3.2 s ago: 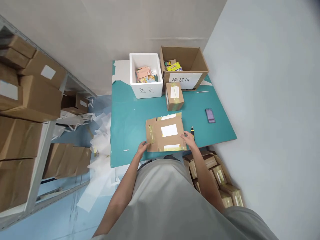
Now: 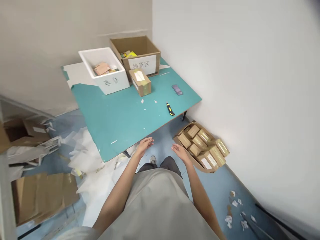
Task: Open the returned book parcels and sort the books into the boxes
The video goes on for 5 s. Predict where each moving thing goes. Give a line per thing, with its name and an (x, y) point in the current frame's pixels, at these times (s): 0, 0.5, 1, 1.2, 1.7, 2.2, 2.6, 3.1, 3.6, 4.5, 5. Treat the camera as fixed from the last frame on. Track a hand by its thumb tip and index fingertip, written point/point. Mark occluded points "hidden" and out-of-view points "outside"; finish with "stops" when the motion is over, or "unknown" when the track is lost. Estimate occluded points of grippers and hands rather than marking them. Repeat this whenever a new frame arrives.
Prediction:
taped cardboard parcel with white labels: (141, 81) (141, 81) (141, 81) (140, 83) (144, 99) (141, 115) (141, 120) (141, 119) (142, 121) (145, 125) (141, 121)
left hand: (154, 140)/(153, 139) (135, 122)/(135, 122) (141, 91)/(136, 90) (144, 88)/(137, 87) (142, 106)/(134, 105) (137, 131)/(131, 128) (137, 133)/(132, 131) (133, 129)/(129, 126) (136, 133)/(134, 132) (136, 136)/(131, 134) (132, 128)/(130, 127)
right hand: (170, 148)/(171, 146) (151, 120)/(152, 120) (150, 87)/(151, 88) (148, 83)/(150, 83) (150, 106)/(151, 103) (153, 109)/(155, 104) (155, 119)/(154, 116) (154, 114)/(152, 111) (156, 119)/(155, 118) (158, 120)/(157, 117) (152, 113)/(151, 111)

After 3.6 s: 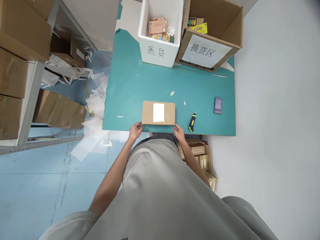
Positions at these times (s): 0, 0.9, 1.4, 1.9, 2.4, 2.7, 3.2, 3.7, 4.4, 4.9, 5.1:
taped cardboard parcel with white labels: (158, 113) (158, 119) (158, 113) (157, 113) (158, 112) (156, 116) (164, 112) (165, 113) (145, 113) (142, 113) (152, 115)
left hand: (144, 126)/(144, 122) (142, 128)/(140, 121) (143, 120)/(142, 116) (141, 126)/(142, 122) (140, 114)/(140, 112) (138, 118)/(137, 115) (162, 126)/(161, 115) (169, 128)/(166, 114) (125, 116)/(126, 114) unknown
right hand: (172, 127)/(172, 123) (174, 128)/(175, 123) (172, 120)/(173, 114) unknown

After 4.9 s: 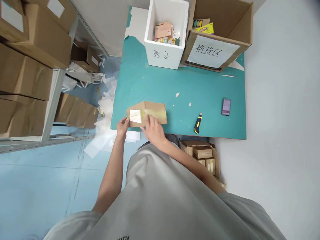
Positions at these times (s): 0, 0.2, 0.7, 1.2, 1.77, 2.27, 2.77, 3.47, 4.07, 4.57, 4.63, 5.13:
taped cardboard parcel with white labels: (146, 114) (156, 115) (161, 113) (162, 115) (164, 112) (163, 118) (170, 121) (167, 121) (164, 122) (165, 121) stops
yellow and black utility knife: (198, 123) (198, 123) (198, 123) (198, 123) (198, 123) (198, 123) (195, 123) (177, 110) (156, 118) (157, 119) (156, 119) (170, 120)
right hand: (140, 128)/(145, 114) (168, 116)/(171, 112) (176, 126)/(177, 124) (178, 125)/(178, 124) (179, 102)/(181, 107) (179, 117)/(181, 120) (193, 117)/(196, 118) (179, 113)/(180, 111) (162, 121)/(163, 119) (165, 121)/(164, 119) (166, 121)/(164, 119) (176, 121)/(176, 120)

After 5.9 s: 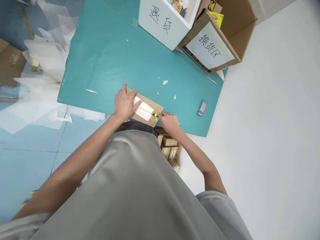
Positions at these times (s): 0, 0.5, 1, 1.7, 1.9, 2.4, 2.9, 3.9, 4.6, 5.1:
taped cardboard parcel with white labels: (142, 109) (139, 107) (127, 100) (157, 101) (156, 102) (157, 105) (157, 106) (158, 106) (155, 105) (155, 107)
yellow and black utility knife: (160, 116) (164, 118) (172, 120) (178, 114) (176, 115) (177, 115) (169, 117) (149, 120) (171, 123) (171, 117)
left hand: (146, 103)/(140, 90) (142, 101)/(134, 86) (118, 88)/(114, 76) (141, 104)/(142, 97) (139, 96)/(144, 93) (150, 93)/(151, 89) (148, 96)/(148, 95) (148, 97)/(147, 93) (152, 98)/(150, 89) (156, 103)/(153, 92)
right hand: (162, 118)/(159, 114) (165, 120)/(163, 116) (166, 120)/(169, 122) (173, 109)/(174, 110) stops

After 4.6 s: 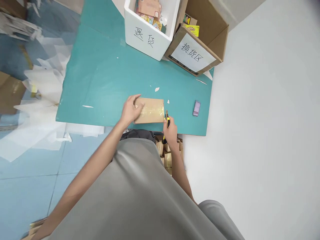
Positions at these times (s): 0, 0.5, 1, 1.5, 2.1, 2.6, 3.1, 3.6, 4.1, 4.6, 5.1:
taped cardboard parcel with white labels: (148, 111) (148, 113) (149, 115) (149, 115) (150, 115) (150, 115) (150, 116) (151, 117) (138, 116) (131, 114) (144, 111)
yellow and black utility knife: (166, 126) (166, 119) (165, 123) (165, 123) (169, 126) (172, 127) (170, 123) (169, 130) (173, 123) (169, 120) (169, 120)
left hand: (144, 104)/(142, 97) (149, 109)/(145, 99) (150, 110)/(146, 101) (149, 111)/(146, 102) (150, 112)/(146, 103) (150, 112)/(145, 103) (150, 112)/(146, 103) (149, 113)/(145, 104) (135, 111)/(129, 100) (108, 112)/(103, 109) (127, 113)/(126, 109)
right hand: (167, 120)/(167, 117) (165, 120)/(166, 113) (165, 126)/(166, 118) (164, 125)/(165, 120) (164, 132)/(165, 123) (166, 130)/(167, 121) (164, 127)/(165, 120) (165, 133)/(166, 126) (171, 122)/(176, 118) (153, 116)/(150, 115) (159, 118)/(162, 115)

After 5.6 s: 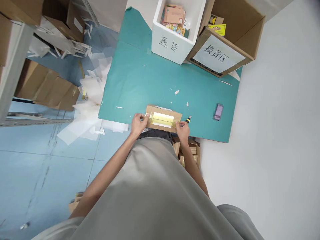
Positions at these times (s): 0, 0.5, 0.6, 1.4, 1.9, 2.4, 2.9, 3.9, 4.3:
taped cardboard parcel with white labels: (163, 119) (164, 116) (164, 114) (162, 115) (161, 114) (162, 114) (161, 115) (191, 113) (190, 113)
yellow and black utility knife: (187, 121) (185, 125) (185, 125) (149, 119) (147, 119) (167, 120) (194, 122) (225, 109) (217, 110)
left hand: (148, 115)/(146, 119) (150, 114)/(146, 117) (151, 116)/(147, 115) (151, 118)/(144, 109) (151, 118)/(147, 107) (150, 117)/(147, 107) (148, 115)/(143, 108) (177, 117)/(168, 108) (184, 110)/(179, 104)
right hand: (177, 121)/(180, 123) (185, 123)/(191, 123) (185, 124)/(189, 122) (158, 118)/(155, 111) (157, 117)/(155, 111) (176, 118)/(174, 116) (188, 125)/(188, 124) (205, 111)/(206, 114) (202, 112)/(203, 107)

